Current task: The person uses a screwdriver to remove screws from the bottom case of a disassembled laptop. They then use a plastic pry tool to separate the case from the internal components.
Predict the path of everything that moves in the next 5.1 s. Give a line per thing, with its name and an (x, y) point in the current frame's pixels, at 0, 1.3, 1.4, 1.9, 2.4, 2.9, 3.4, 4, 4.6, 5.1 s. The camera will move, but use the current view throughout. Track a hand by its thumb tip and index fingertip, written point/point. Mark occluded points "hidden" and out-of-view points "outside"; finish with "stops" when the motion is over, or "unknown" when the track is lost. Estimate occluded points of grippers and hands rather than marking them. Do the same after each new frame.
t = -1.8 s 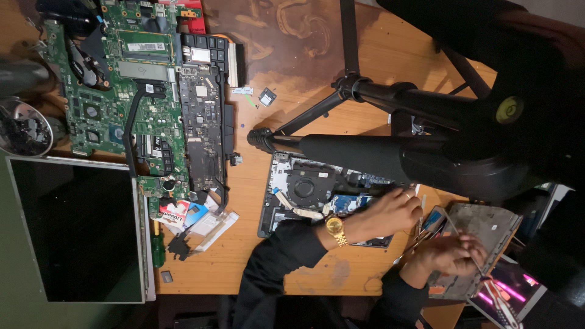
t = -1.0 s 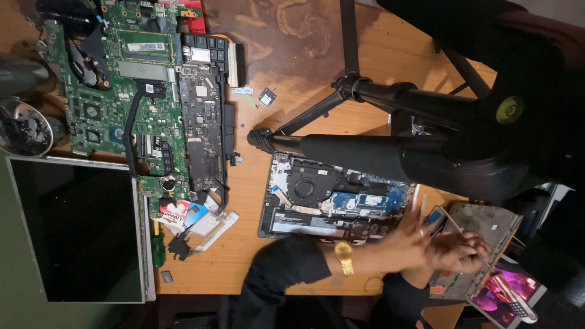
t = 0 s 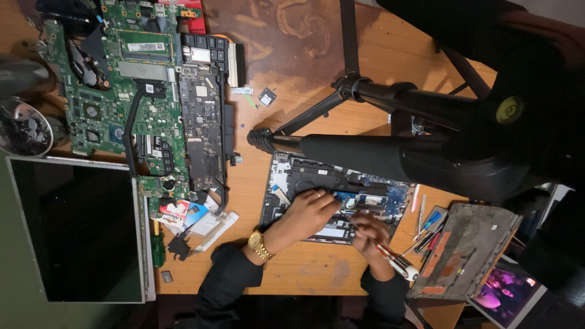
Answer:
red, white and black screwdriver: (386, 254) (381, 255) (380, 255) (379, 253) (380, 255) (381, 259) (385, 259) (375, 260) (379, 266) (378, 267)
left hand: (328, 211)/(336, 205) (333, 215)/(340, 206) (334, 221)/(342, 213) (338, 217)/(344, 216) (341, 221)/(345, 219) stops
right hand: (355, 227)/(358, 225) (360, 238)/(352, 224) (356, 232)/(350, 222) (347, 229)/(354, 225) (350, 234)/(356, 234) (352, 237)/(356, 236) (354, 235)/(358, 234) (352, 240)/(355, 236) (350, 239)/(357, 235) (356, 245)/(360, 240)

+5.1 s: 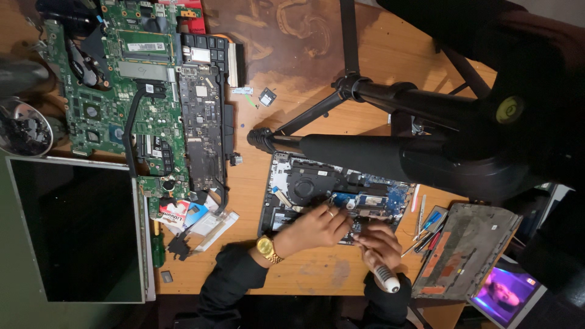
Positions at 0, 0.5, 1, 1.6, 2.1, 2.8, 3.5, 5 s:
red, white and black screwdriver: (378, 268) (379, 268) (396, 269) (464, 281) (477, 271) (433, 253) (428, 217) hidden
blue laptop motherboard with cooling fan: (355, 194) (355, 194) (355, 194) (355, 194) (355, 194) (355, 194) (355, 194) (367, 195)
left hand: (342, 222)/(343, 216) (340, 224)/(341, 218) (335, 219)/(343, 212) (362, 241)/(376, 236) (405, 252)/(414, 247) (327, 205)/(334, 196) (299, 190)/(309, 177) (350, 221)/(359, 186)
right hand: (356, 245)/(360, 240) (350, 239)/(354, 236) (363, 241)/(364, 238) (448, 260)/(451, 257) (452, 252)/(459, 249) (403, 235)/(399, 223) (426, 227)/(429, 225) (422, 187)/(423, 183)

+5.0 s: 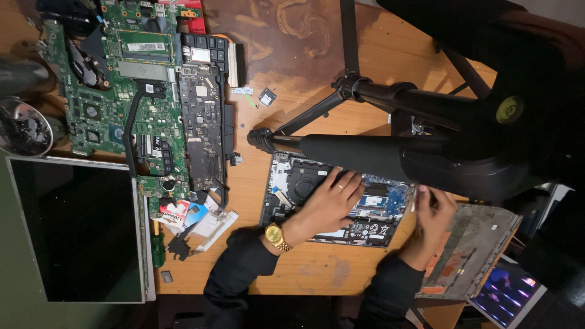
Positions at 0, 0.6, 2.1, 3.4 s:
blue laptop motherboard with cooling fan: (367, 195) (368, 194) (371, 199) (370, 214)
left hand: (350, 221)/(360, 186) (344, 204)/(357, 190) (343, 223)/(362, 194) (345, 228)/(365, 195)
right hand: (423, 187)/(424, 183) (422, 188)/(424, 183) (422, 186)/(424, 183) (410, 221)/(406, 217)

